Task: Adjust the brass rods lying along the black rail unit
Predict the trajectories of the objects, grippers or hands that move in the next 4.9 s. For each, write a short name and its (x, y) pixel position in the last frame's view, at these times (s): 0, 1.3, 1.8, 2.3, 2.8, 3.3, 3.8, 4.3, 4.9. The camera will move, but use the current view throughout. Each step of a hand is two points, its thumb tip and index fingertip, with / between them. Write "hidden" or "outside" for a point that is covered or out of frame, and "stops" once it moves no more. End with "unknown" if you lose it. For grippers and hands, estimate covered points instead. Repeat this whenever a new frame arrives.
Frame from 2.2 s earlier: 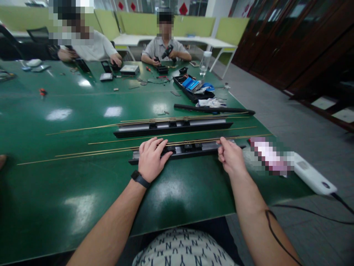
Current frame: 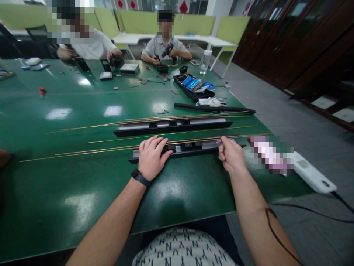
long thin brass rod: (152, 146) (155, 145) (155, 145) (157, 145) (159, 145) (160, 145) (162, 144) (164, 144) (161, 144)

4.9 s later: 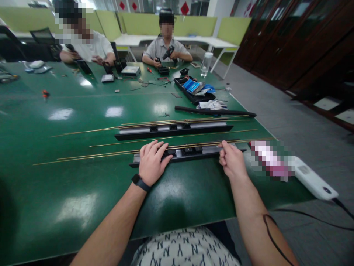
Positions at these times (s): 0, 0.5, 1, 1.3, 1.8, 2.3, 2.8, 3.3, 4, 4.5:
long thin brass rod: (161, 149) (160, 148) (160, 148) (161, 148) (164, 148) (167, 147) (167, 147) (169, 148) (169, 147) (172, 146)

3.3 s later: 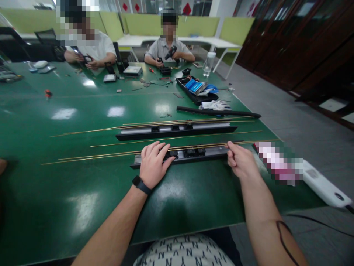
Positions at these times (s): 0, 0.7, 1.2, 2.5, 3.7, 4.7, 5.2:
long thin brass rod: (170, 149) (171, 148) (174, 147) (180, 148) (189, 146) (194, 147) (195, 146)

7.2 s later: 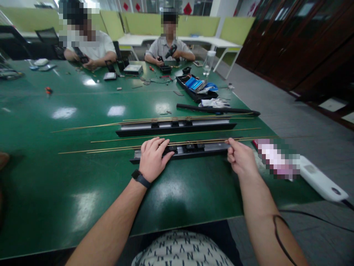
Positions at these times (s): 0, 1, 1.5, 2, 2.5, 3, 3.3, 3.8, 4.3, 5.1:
long thin brass rod: (202, 142) (207, 142) (209, 142) (212, 141) (212, 141) (214, 141) (215, 141) (217, 141) (219, 141) (221, 141)
right hand: (228, 136)/(227, 142) (233, 137)/(232, 141) (230, 137)/(231, 142) (235, 137)/(233, 141) (230, 138)/(230, 142) (232, 137)/(231, 142) (231, 137)/(232, 141) (234, 137)/(233, 142) stops

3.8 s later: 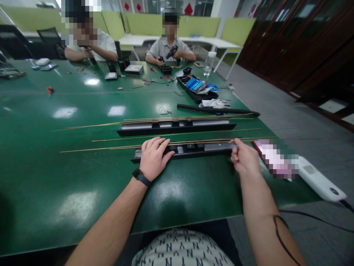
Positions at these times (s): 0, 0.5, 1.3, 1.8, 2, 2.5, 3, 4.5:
long thin brass rod: (217, 141) (219, 141) (221, 141) (225, 141) (224, 141) (213, 142) (208, 141) (190, 142)
right hand: (234, 137)/(233, 142) (234, 138)/(233, 141) (234, 137)/(235, 141) (236, 139)/(236, 142) (235, 138)/(235, 142) (223, 139)/(223, 144) (222, 139)/(222, 144) (220, 139)/(219, 143)

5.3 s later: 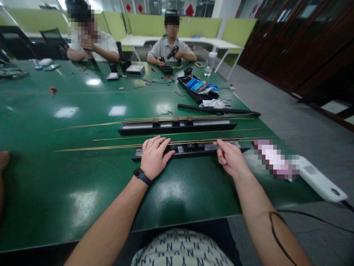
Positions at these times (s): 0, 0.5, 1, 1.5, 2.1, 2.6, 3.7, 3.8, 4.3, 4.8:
long thin brass rod: (180, 143) (177, 143) (173, 143) (171, 144) (168, 144) (167, 144) (165, 144) (164, 144) (164, 144) (168, 145)

